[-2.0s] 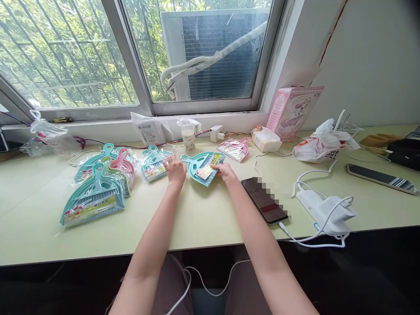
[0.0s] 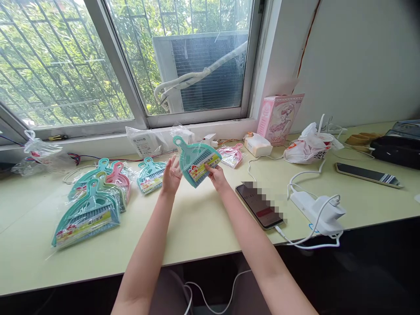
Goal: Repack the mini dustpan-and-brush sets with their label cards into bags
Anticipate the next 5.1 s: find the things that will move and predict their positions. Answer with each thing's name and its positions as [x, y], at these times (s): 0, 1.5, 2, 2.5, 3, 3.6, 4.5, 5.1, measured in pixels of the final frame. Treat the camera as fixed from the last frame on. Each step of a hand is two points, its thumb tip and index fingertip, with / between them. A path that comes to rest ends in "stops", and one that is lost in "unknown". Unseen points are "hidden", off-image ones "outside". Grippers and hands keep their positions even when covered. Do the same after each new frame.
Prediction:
teal dustpan-and-brush set with label card: [197, 161] [199, 160] [210, 156] [203, 159] [203, 161] [195, 158] [182, 162] [187, 164]
clear plastic bag: [190, 151] [197, 157] [208, 154] [202, 157] [201, 159] [195, 156] [182, 161] [187, 164]
left hand: [171, 157]/[179, 153] [200, 174]/[196, 165] [204, 171]/[208, 167] [202, 171]/[202, 166] [202, 174]/[201, 169] [194, 170]/[192, 165] [179, 173]/[176, 166] [186, 179]/[185, 171]
right hand: [203, 164]/[207, 162] [208, 162]/[210, 161] [214, 159]/[218, 157] [210, 161]/[213, 159] [209, 161]/[212, 162] [211, 154]/[205, 161] [199, 166]/[198, 167] [201, 164]/[200, 167]

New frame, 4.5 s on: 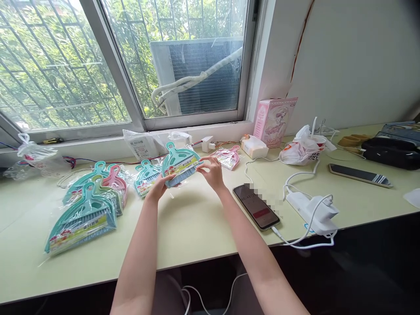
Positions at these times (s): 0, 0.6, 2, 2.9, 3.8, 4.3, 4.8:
teal dustpan-and-brush set with label card: [180, 164] [184, 166] [192, 168] [191, 164] [196, 162] [179, 177] [156, 177]
clear plastic bag: [180, 164] [184, 166] [192, 168] [191, 164] [196, 162] [179, 177] [156, 177]
left hand: [177, 175]/[174, 169] [183, 181]/[183, 174] [187, 180]/[186, 169] [180, 168]/[180, 166] [158, 183]/[162, 183] [156, 181]/[154, 183] [136, 173]/[144, 174]
right hand: [197, 168]/[196, 169] [199, 166]/[198, 169] [202, 169]/[205, 169] [201, 168]/[203, 169] [208, 169]/[210, 166] [194, 178]/[196, 176] [175, 180]/[179, 179]

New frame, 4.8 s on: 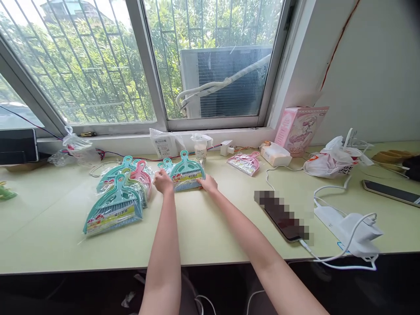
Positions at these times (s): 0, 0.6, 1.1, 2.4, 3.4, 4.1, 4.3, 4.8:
pink mini dustpan: [245, 163] [245, 163] [245, 163] [239, 170] [204, 163] [206, 163] [207, 165] [205, 171]
pink mini brush with white bristles: [245, 162] [245, 162] [245, 162] [239, 169] [202, 159] [205, 161] [205, 163] [203, 170]
colorful label card: hidden hidden hidden hidden [205, 169] [209, 171] [209, 172] [209, 177]
clear plastic bag: [245, 163] [245, 163] [245, 163] [237, 169] [202, 162] [205, 163] [206, 165] [203, 171]
left hand: [162, 169]/[168, 170] [188, 174]/[189, 175] [174, 172]/[174, 172] [206, 173]/[208, 173] [187, 167]/[191, 160] [192, 168]/[196, 162] [193, 165]/[198, 162] [180, 162]/[188, 158]
right hand: [196, 178]/[199, 179] [191, 177]/[198, 177] [205, 170]/[211, 164] [233, 176]/[229, 174] [218, 180]/[207, 177] [214, 170]/[217, 171] [215, 172]/[218, 171] [213, 174]/[217, 172]

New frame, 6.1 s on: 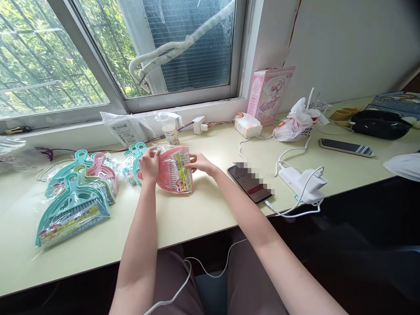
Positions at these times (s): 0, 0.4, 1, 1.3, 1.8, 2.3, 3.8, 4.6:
pink mini dustpan: [173, 170] [178, 165] [181, 165] [190, 152] [186, 145] [174, 148] [182, 148] [143, 139]
pink mini brush with white bristles: [171, 170] [175, 165] [178, 165] [187, 152] [184, 144] [174, 148] [189, 149] [198, 143]
colorful label card: [184, 171] [187, 164] [189, 164] [198, 153] [194, 148] hidden [206, 167] [206, 167]
clear plastic bag: [169, 168] [171, 164] [172, 164] [149, 167] [146, 173] stops
left hand: [158, 150]/[155, 150] [154, 149]/[152, 152] [152, 150]/[156, 154] [121, 163]/[125, 163] [170, 146]/[164, 141] [161, 148]/[164, 146] [184, 152]/[180, 141] [136, 149]/[139, 140]
right hand: [183, 168]/[181, 159] [186, 161]/[186, 154] [187, 160]/[188, 149] [200, 150]/[204, 141] [200, 147]/[204, 142] unknown

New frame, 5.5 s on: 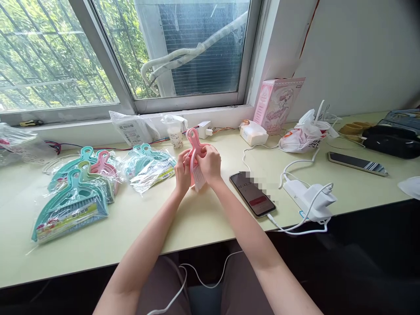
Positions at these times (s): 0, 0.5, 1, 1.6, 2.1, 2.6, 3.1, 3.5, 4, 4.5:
pink mini dustpan: [193, 161] [192, 158] [191, 168] [189, 169] [189, 171] [194, 172] [192, 173] [187, 161] [180, 156] [180, 155]
pink mini brush with white bristles: [196, 160] [192, 156] [190, 164] [188, 166] [188, 168] [194, 169] [192, 169] [186, 159] [179, 153] [178, 153]
left hand: [188, 156]/[191, 151] [186, 157]/[186, 145] [184, 157]/[183, 158] [184, 158]/[185, 160] [184, 159]/[185, 162] [190, 160]/[192, 159] [190, 160]/[192, 162] [181, 159]/[181, 157] [173, 154]/[171, 152] [173, 154]/[171, 153]

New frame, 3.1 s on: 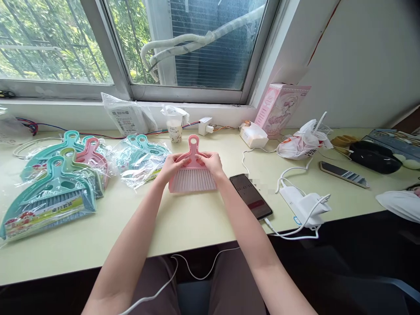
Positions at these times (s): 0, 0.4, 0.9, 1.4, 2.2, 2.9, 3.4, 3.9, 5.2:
pink mini dustpan: [192, 171] [188, 159] [181, 152] [180, 151] [180, 153] [180, 153] [175, 148] [192, 150] [190, 150]
pink mini brush with white bristles: [193, 168] [187, 156] [180, 149] [179, 149] [179, 150] [179, 150] [174, 146] [190, 148] [188, 148]
colorful label card: hidden hidden [209, 174] [209, 176] [204, 175] [205, 172] [211, 149] [197, 156] [196, 155]
clear plastic bag: [140, 171] [140, 171] [140, 171] [140, 171] [140, 171] [140, 171] [140, 171] [140, 171] [123, 164]
left hand: [192, 159]/[193, 160] [183, 156]/[182, 153] [174, 150]/[171, 147] [173, 150]/[170, 148] [174, 151]/[170, 147] [174, 151]/[171, 147] [168, 147]/[165, 144] [189, 152]/[184, 145] [145, 157]/[137, 161]

